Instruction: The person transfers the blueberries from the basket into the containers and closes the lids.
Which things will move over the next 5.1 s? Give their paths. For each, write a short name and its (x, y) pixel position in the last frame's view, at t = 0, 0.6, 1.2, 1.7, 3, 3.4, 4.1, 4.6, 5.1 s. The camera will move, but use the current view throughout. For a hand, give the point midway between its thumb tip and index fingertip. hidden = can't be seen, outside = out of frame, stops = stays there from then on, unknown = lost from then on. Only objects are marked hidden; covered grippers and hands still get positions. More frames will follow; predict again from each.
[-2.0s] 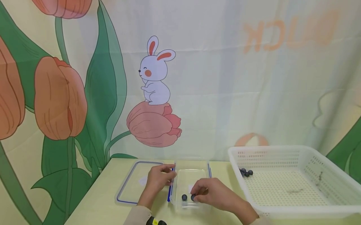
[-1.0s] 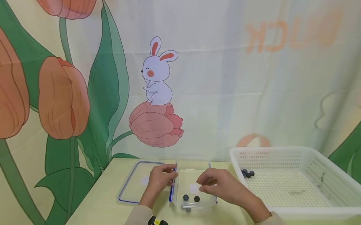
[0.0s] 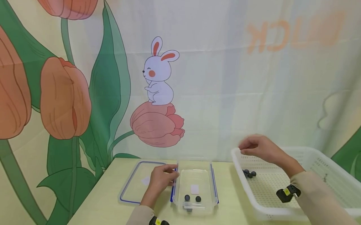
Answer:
blueberry: (254, 174) (254, 174) (254, 174) (254, 175) (241, 152) (235, 150) (219, 164) (210, 175) (200, 187)
right hand: (236, 148) (244, 158) (248, 167) (248, 170) (236, 149) (232, 147) (218, 161) (209, 170) (199, 181)

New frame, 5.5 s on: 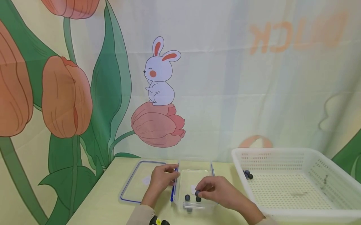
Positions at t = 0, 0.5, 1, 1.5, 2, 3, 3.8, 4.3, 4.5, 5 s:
blueberry: (198, 193) (194, 212) stops
blueberry: (250, 176) (250, 176) (250, 176) (250, 176) (250, 176) (250, 176) (250, 176) (252, 178) (250, 172) (241, 157)
right hand: (196, 187) (195, 188) (199, 177) (219, 159) (233, 152) (244, 163) (245, 173) (246, 173) (244, 167) (237, 152)

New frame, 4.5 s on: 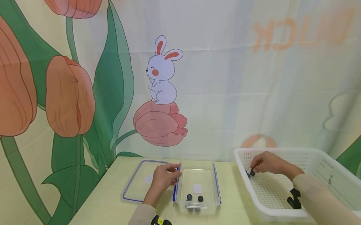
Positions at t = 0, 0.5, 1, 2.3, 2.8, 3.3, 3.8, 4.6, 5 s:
blueberry: (253, 170) (244, 154) (235, 152) (205, 188) (204, 194) (203, 201) stops
right hand: (247, 165) (239, 151) (231, 149) (203, 183) (202, 188) (203, 186) (209, 171) (234, 149) (241, 151)

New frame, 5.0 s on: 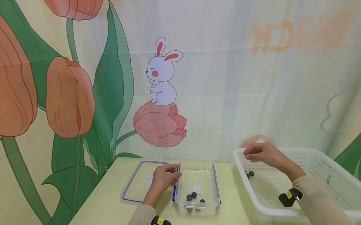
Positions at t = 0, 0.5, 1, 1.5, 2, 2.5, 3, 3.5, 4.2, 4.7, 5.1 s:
blueberry: (252, 173) (252, 173) (252, 173) (251, 173) (252, 172) (245, 158) (230, 151) (213, 161) (198, 184) (197, 194) (197, 195)
right hand: (240, 152) (244, 157) (245, 163) (246, 169) (246, 167) (240, 153) (228, 149) (212, 157) (197, 179) (196, 185) (197, 182)

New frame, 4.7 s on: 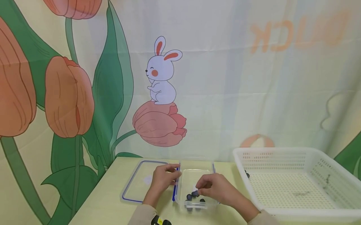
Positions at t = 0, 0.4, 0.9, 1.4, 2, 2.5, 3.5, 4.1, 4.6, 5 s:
blueberry: (248, 175) (248, 175) (248, 175) (248, 175) (248, 175) (248, 175) (248, 175) (250, 175) (247, 161) (241, 151)
right hand: (196, 185) (197, 181) (209, 163) (225, 154) (238, 150) (243, 156) (243, 170) (244, 169) (241, 155) (237, 148)

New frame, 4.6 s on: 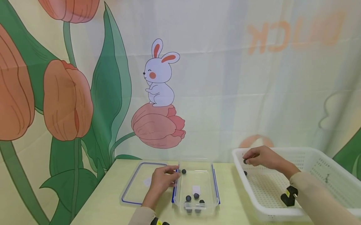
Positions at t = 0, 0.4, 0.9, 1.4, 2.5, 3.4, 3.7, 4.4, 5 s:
blueberry: (246, 161) (239, 152) (225, 151) (208, 165) (192, 203) stops
right hand: (240, 156) (235, 148) (222, 148) (206, 161) (196, 180) (217, 152) (226, 149) (241, 152) (240, 163)

